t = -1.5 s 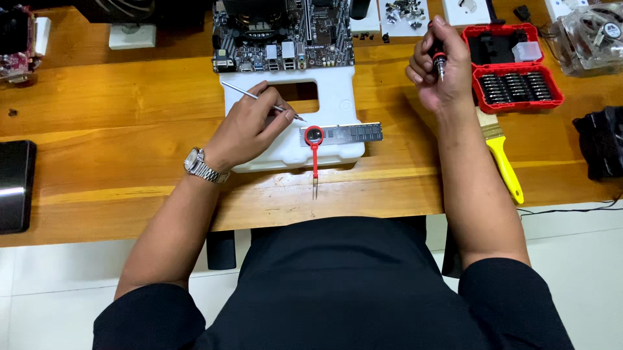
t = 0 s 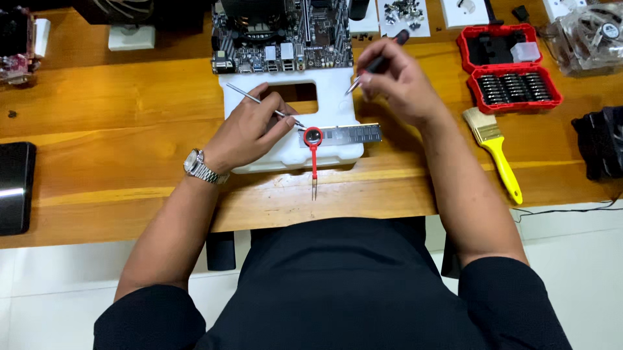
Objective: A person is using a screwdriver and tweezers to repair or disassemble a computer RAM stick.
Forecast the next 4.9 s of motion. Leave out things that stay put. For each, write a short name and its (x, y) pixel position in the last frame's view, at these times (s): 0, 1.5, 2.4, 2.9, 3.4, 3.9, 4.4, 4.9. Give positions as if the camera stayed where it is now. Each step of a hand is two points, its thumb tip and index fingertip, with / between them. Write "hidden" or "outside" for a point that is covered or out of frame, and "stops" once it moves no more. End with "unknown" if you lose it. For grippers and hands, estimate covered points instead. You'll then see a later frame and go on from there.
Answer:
black and red screwdriver: (378, 61) (337, 83) stops
right hand: (363, 82)/(364, 66) (322, 115)/(324, 99) (319, 119)/(321, 103) (319, 119)/(321, 102) (319, 119)/(319, 102) stops

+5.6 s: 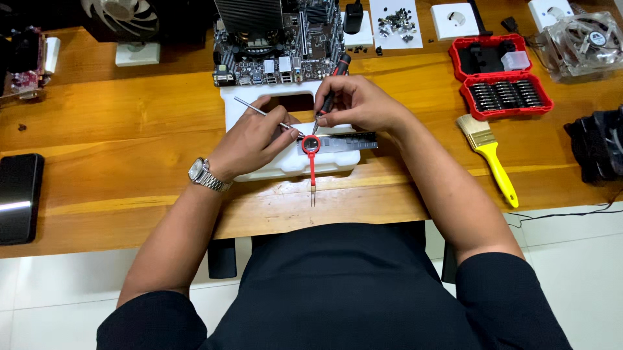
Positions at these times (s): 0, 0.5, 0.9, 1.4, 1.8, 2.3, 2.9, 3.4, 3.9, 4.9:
black and red screwdriver: (331, 94) (400, 90) (402, 121) (399, 122) (399, 121) (395, 109) (396, 106) (390, 101) (389, 102) (402, 85)
RAM stick: (338, 143) (338, 143) (338, 143) (338, 143) (338, 141) (337, 133) (335, 129) (333, 123) stops
left hand: (296, 132)/(288, 129) (290, 131)/(282, 126) (297, 148)/(282, 126) (298, 148)/(282, 127) (299, 147)/(282, 127) (301, 148)/(284, 128) (300, 145)/(283, 126) (300, 147)/(284, 127) (299, 146)/(282, 129) (293, 129)/(281, 125)
right hand: (318, 125)/(314, 107) (377, 93)/(383, 97) (382, 135)/(379, 128) (379, 136)/(376, 130) (379, 134)/(376, 128) (371, 115)/(372, 114) (375, 109)/(374, 109) (368, 106)/(368, 102) (367, 107)/(367, 104) (382, 83)/(381, 81)

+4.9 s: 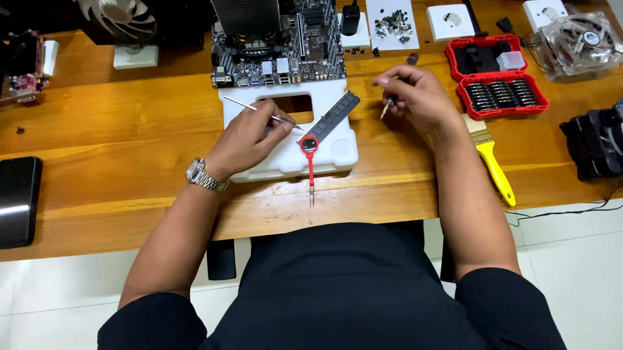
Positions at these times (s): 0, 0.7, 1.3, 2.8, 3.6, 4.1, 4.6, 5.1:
black and red screwdriver: (398, 86) (370, 116) (363, 113) (390, 78) (390, 77) (400, 79) (368, 114) (356, 115)
left hand: (291, 130)/(279, 126) (292, 129)/(279, 127) (296, 131)/(284, 129) (298, 145)/(287, 121) (298, 143)/(285, 121) (287, 124)/(280, 124) (293, 131)/(284, 130) (293, 130)/(287, 128)
right hand: (379, 84)/(378, 82) (343, 133)/(347, 116) (339, 133)/(341, 118) (362, 93)/(377, 59) (362, 89)/(375, 61) (370, 91)/(381, 71) (342, 133)/(348, 117) (330, 134)/(334, 119)

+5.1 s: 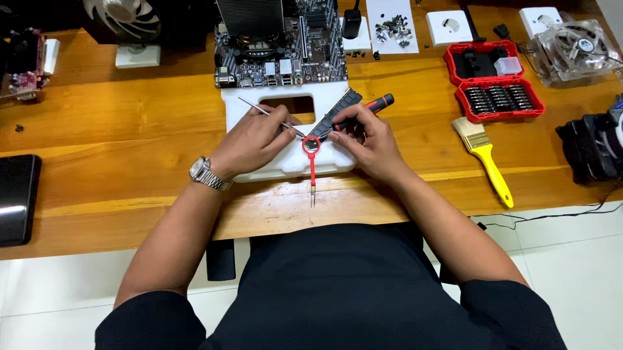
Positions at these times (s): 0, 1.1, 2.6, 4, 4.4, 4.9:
thin silver metal pick: (273, 117) (272, 117) (259, 111) (272, 114) stops

